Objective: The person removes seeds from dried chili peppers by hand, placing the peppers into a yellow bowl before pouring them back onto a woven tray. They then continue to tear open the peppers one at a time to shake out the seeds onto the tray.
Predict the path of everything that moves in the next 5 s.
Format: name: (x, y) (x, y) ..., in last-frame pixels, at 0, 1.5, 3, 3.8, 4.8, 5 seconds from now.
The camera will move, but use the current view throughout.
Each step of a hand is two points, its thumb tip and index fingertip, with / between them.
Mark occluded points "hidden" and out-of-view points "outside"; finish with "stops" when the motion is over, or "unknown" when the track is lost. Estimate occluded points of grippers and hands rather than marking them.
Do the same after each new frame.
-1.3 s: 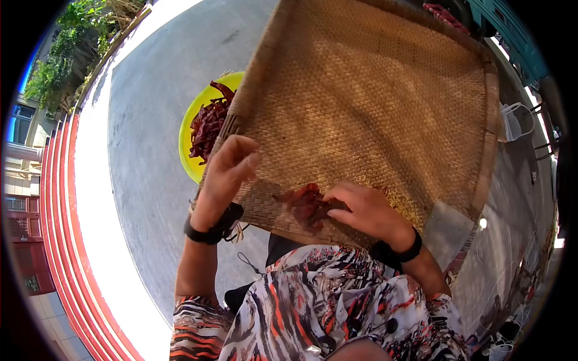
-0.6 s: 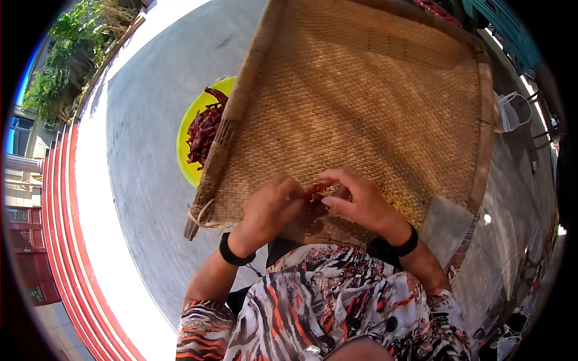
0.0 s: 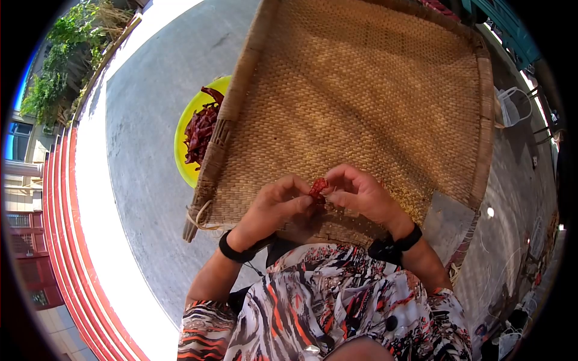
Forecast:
torn red chili piece: (318, 189) (318, 200) (326, 187) (254, 159) (244, 163) (244, 163)
small dark chili piece: hidden hidden hidden (315, 211) (327, 204) (331, 202)
left hand: (312, 201)/(311, 197) (309, 214)/(306, 192) (324, 200)/(320, 180) (254, 170)/(250, 154) (310, 213)/(312, 201) (317, 214)/(316, 202)
right hand: (331, 194)/(324, 182) (326, 210)/(322, 193) (332, 196)/(328, 181) (334, 192)/(332, 185) (324, 212)/(318, 199) (325, 211)/(320, 203)

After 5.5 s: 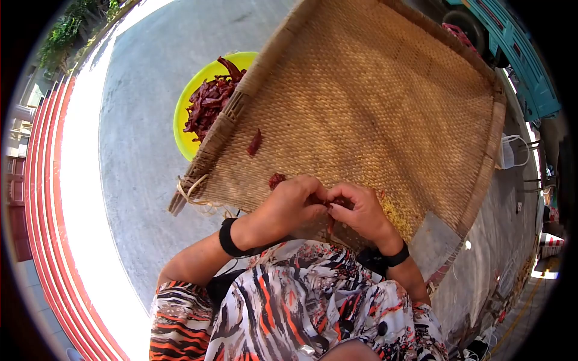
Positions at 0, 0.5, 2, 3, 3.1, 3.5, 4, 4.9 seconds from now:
yellow plastic bowl: (213, 105) (213, 105) (213, 105) (213, 105) (213, 105) (216, 106) (140, 83) (309, 15)
pile of dried red chilies: (210, 103) (210, 103) (210, 103) (210, 103) (210, 103) (214, 106) (140, 85) (326, 56)
small dark chili piece: (336, 202) (344, 200) (323, 199) hidden hidden hidden hidden hidden
left hand: (324, 210)/(322, 199) (256, 156)/(253, 149) (324, 178)/(331, 178) (123, 160)/(126, 152) (149, 160)/(156, 159) (207, 158)/(214, 155) (128, 131)/(130, 127) (211, 81)/(201, 27)
right hand: (329, 207)/(327, 202) (329, 203)/(330, 202) (334, 204)/(331, 189) (343, 200)/(339, 193) (342, 199)/(338, 194) stops

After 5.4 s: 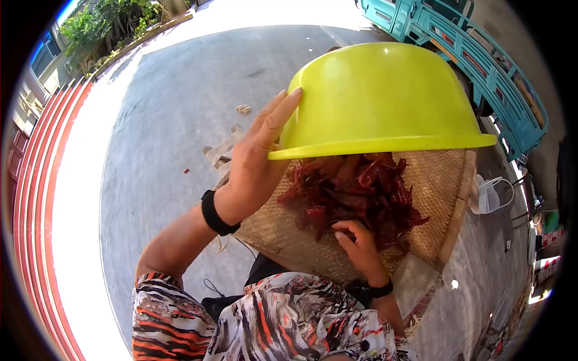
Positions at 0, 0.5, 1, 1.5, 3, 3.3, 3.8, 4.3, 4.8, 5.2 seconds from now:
yellow plastic bowl: (381, 104) (365, 64) (155, 117) (158, 154) (172, 215) (110, 142) (319, 128) (490, 208) (457, 286) (454, 283)
left hand: (290, 140)/(294, 93) (260, 118)/(250, 76) (132, 156)/(118, 140) (155, 175)/(142, 160) (161, 243)/(152, 236) (110, 202)/(107, 191) (262, 177)/(276, 172) (278, 270)/(288, 272) (244, 256)/(244, 251) (247, 260)/(247, 256)
right hand: (339, 235)/(337, 225) (353, 224)/(353, 214) (347, 227)/(345, 221) (344, 230)/(343, 228) (337, 230)/(335, 226) (333, 235)/(328, 231) (359, 246)/(364, 220) (477, 278)/(475, 264) (439, 316)/(437, 314) (441, 318)/(435, 319)

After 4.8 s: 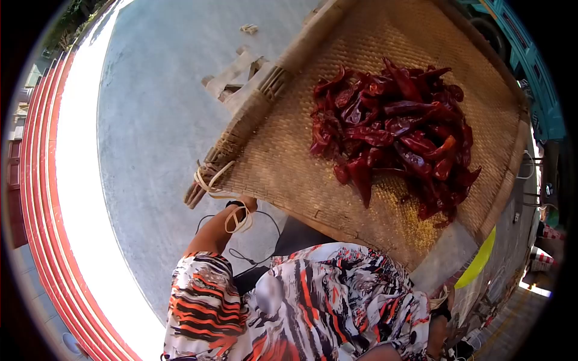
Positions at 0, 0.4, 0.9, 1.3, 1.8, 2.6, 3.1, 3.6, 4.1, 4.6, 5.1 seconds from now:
yellow plastic bowl: (479, 259) (477, 255) (476, 250) (474, 246) (469, 239) (496, 243) stops
woven wicker tray: (384, 122) (384, 122) (384, 122) (384, 122) (384, 122) (384, 122) (393, 124) (413, 131) stops
plump dried red chili: hidden hidden hidden hidden hidden hidden hidden (485, 219) (468, 209) (486, 219) (506, 239)
left hand: (256, 200)/(256, 194) (260, 204)/(260, 199) (260, 206)/(261, 200) (245, 214)/(257, 202) (330, 265)/(368, 233) (442, 167)/(469, 145) (311, 77)/(294, 67) (331, 119)/(336, 76) (431, 232)/(450, 226) (456, 224)/(464, 217) (441, 225)/(450, 222)
right hand: (455, 284)/(453, 280) (456, 286)/(451, 285) (454, 283)/(450, 282) (452, 277)/(449, 275) (448, 269)/(445, 266) (498, 291)/(499, 285) unknown

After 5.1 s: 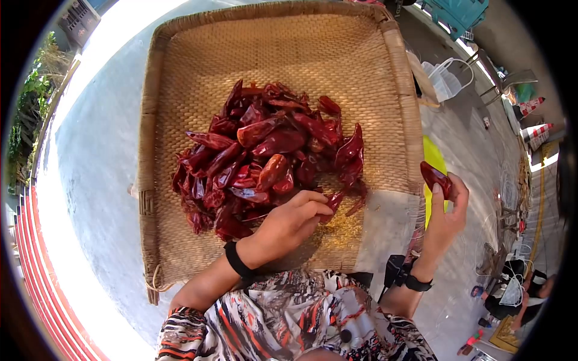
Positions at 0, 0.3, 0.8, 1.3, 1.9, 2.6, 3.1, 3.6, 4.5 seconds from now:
wide dried red chili: (350, 171) (350, 171) (399, 175) hidden hidden hidden hidden hidden hidden
wrinkled dried red chili: (350, 148) (350, 148) (350, 148) (348, 152) (438, 178) hidden hidden hidden hidden
slender dried red chili: (332, 205) (332, 202) (331, 205) (327, 224) (322, 227) (442, 179) hidden hidden hidden
short dark red chili: hidden hidden hidden hidden (358, 151) (358, 151) (358, 151) (358, 151) (370, 211)
left hand: (317, 222)/(326, 214) (318, 233)/(329, 219) (320, 228)/(328, 206) (313, 235)/(323, 212) (322, 223)/(314, 223) (320, 217)/(324, 212) (316, 218)/(319, 214) (314, 220)/(318, 216) (312, 209)/(319, 206)
right hand: (437, 187)/(449, 175) (363, 195)/(371, 174) (391, 197)/(397, 186) (353, 179)/(354, 154) (424, 185)/(444, 171) (431, 191)/(416, 184) (357, 198)/(364, 190) (433, 172)/(446, 158) (381, 214)/(379, 202)

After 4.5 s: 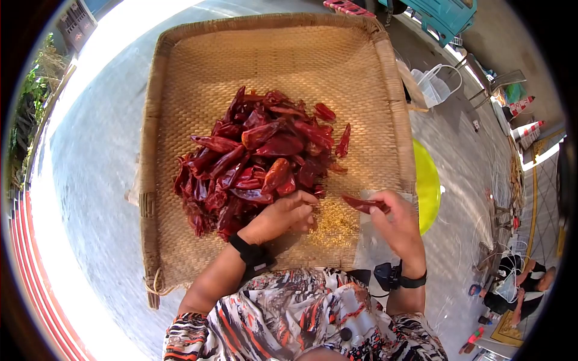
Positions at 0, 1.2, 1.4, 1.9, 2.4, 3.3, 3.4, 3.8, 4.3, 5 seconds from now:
orange-red chili scrap: (337, 168) (337, 168) (337, 168) (335, 177) (421, 161) hidden hidden hidden hidden hidden
pair of dried red chilies: hidden hidden hidden hidden hidden (322, 203) (325, 207) (440, 171) hidden hidden
left hand: (311, 207)/(317, 205) (308, 207)/(316, 201) (309, 208)/(316, 196) (309, 209)/(313, 188) (308, 207)/(310, 184) (306, 197)/(311, 189) (307, 200)/(312, 191) (307, 203)/(314, 192) (307, 204)/(309, 187) (305, 206)/(306, 183)
right hand: (375, 209)/(374, 199) (368, 177)/(373, 160) (339, 173)/(343, 166) (341, 186)/(347, 181) (425, 172)/(440, 157) (328, 216)/(327, 200) (327, 223)/(326, 208) (432, 185)/(440, 180) (410, 170)/(419, 160) (399, 175)/(408, 167)

